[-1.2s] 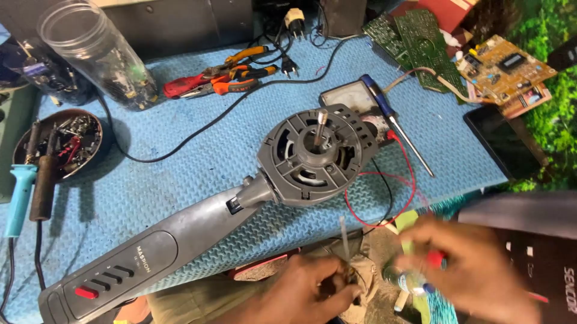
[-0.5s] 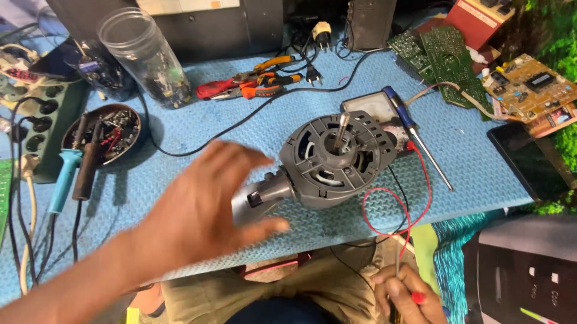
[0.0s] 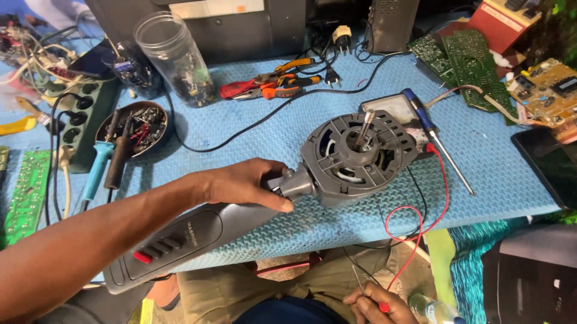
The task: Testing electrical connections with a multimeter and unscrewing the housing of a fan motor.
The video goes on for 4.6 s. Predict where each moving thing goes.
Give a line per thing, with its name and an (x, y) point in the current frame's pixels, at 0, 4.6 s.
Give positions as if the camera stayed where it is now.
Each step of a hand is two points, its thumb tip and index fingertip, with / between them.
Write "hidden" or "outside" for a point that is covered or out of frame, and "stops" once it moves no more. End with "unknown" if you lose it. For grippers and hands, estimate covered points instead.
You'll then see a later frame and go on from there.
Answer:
gray fan motor housing with control column: (347, 162) (277, 163)
red multimeter probe: (384, 308) (546, 94)
left hand: (291, 209)/(283, 198) (337, 248)/(319, 215)
right hand: (359, 299)/(347, 302) (522, 83)/(503, 51)

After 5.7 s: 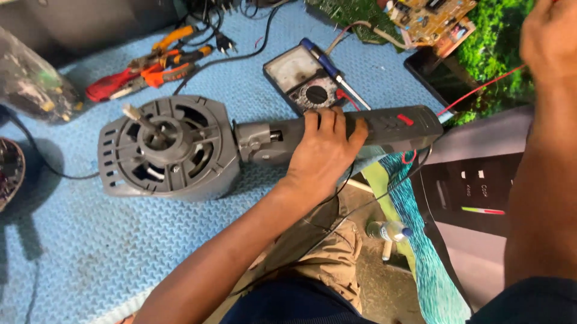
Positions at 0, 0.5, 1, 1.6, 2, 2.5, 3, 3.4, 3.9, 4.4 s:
gray fan motor housing with control column: (185, 148) (175, 151) (195, 141) stops
red multimeter probe: hidden hidden (353, 175) (289, 197) (283, 190) (260, 188) (273, 220) (286, 206) (273, 200) (249, 203)
black multimeter probe with long metal tip: hidden hidden (312, 166) (245, 194) (255, 190) (318, 150) (259, 211) (266, 201) (270, 202) (274, 203)
left hand: (340, 141)/(359, 117) (343, 126)/(355, 118) (346, 190)/(347, 162) (253, 240)/(235, 218) (243, 231)/(241, 215) (243, 217)/(239, 197) (251, 239)/(252, 228) (256, 228)/(255, 216) (246, 231)/(229, 213) (190, 199)/(108, 136)

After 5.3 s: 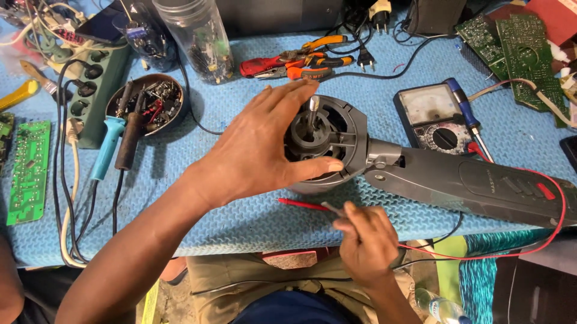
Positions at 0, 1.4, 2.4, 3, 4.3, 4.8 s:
red multimeter probe: (302, 204) (302, 204) (302, 204) (302, 204) (358, 207) (418, 214)
black multimeter probe with long metal tip: (341, 214) (339, 196) (332, 203) (327, 202) (328, 207) (330, 206)
left hand: (335, 172)/(315, 86) (334, 140)/(329, 101) (329, 210)/(317, 201) (335, 205)/(325, 201) (338, 200)/(326, 202) (340, 207)/(328, 196)
right hand: (345, 216)/(349, 207) (340, 203)/(341, 191) (350, 211)/(335, 198) (350, 214)/(350, 188) (383, 229)/(364, 210) (430, 222)/(415, 206)

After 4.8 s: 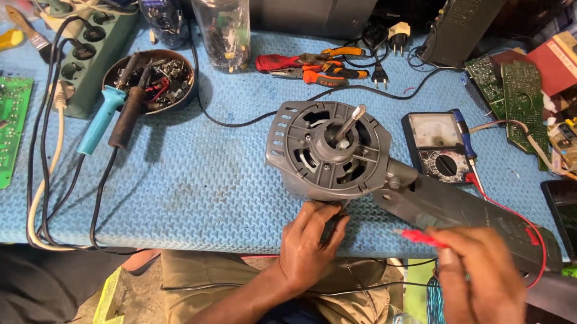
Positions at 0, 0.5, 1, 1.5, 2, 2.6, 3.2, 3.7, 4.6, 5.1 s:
red multimeter probe: (422, 238) (390, 186) (380, 184) hidden hidden (379, 180) (378, 179) (377, 179) (382, 182) (376, 182)
right hand: (440, 248)/(425, 231) (447, 192)/(397, 169) (403, 185)/(387, 175) (392, 194)/(396, 200) (380, 180)/(382, 179) (406, 164)/(379, 172) (379, 188)/(395, 200) (386, 185)/(393, 194) (407, 174)/(369, 175) (400, 173)/(370, 176)

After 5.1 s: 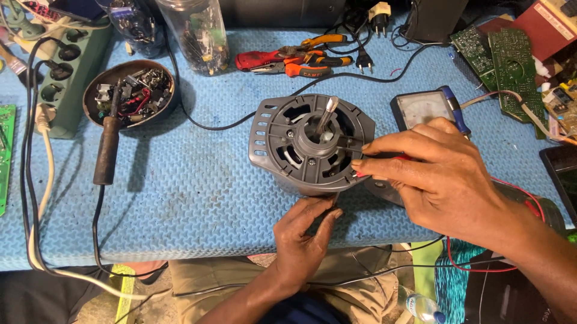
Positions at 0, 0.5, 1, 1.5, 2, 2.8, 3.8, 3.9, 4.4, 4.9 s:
gray fan motor housing with control column: (325, 148) (325, 148) (325, 150) (325, 147) (325, 148) (339, 147) (321, 144) (322, 142) (335, 143) (343, 140)
red multimeter probe: (368, 171) (364, 174) (365, 174) (371, 173) (369, 175) (356, 181) (332, 182) (334, 180) (348, 183) (363, 177)
black multimeter probe with long metal tip: (334, 205) (338, 210) (340, 218) (343, 221) (349, 239) (337, 242) (291, 200) (291, 198) (297, 191) hidden
left hand: (338, 215)/(333, 202) (341, 219)/(339, 204) (344, 229)/(345, 217) (346, 228)/(349, 216) (353, 239)/(354, 223) (342, 240)/(345, 228) (286, 218)/(288, 198) (283, 214)/(287, 194) (287, 206)/(297, 197) (312, 180)/(294, 197)
right hand: (387, 160)/(357, 167) (388, 159)/(357, 167) (382, 160)/(359, 165) (392, 165)/(375, 169) (388, 167)/(372, 170) (386, 171)/(360, 177) (353, 181)/(336, 177) (355, 178)/(340, 175) (361, 179)/(354, 176) (379, 172)/(367, 169)

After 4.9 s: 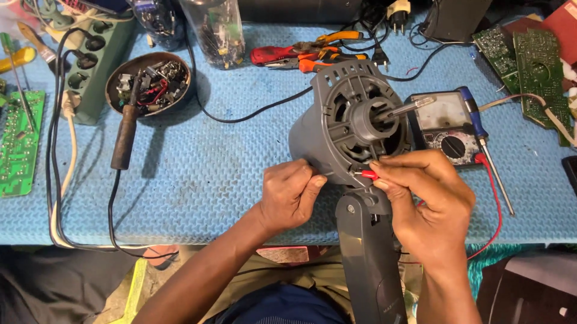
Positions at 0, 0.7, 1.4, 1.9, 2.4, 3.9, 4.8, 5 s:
red multimeter probe: (371, 175) (368, 183) (374, 182) (375, 180) (369, 177) (367, 182) (362, 186) (364, 186)
left hand: (319, 175)/(301, 191) (322, 178)/(308, 195) (321, 180)/(306, 199) (322, 180)/(308, 198) (321, 181)/(306, 199) (320, 180)/(313, 196) stops
right hand: (388, 170)/(375, 166) (377, 183)/(379, 179) (393, 187)/(378, 176) (392, 185)/(381, 174) (408, 184)/(385, 172) (378, 186)/(373, 154) (382, 189)/(359, 168) (381, 189)/(361, 167)

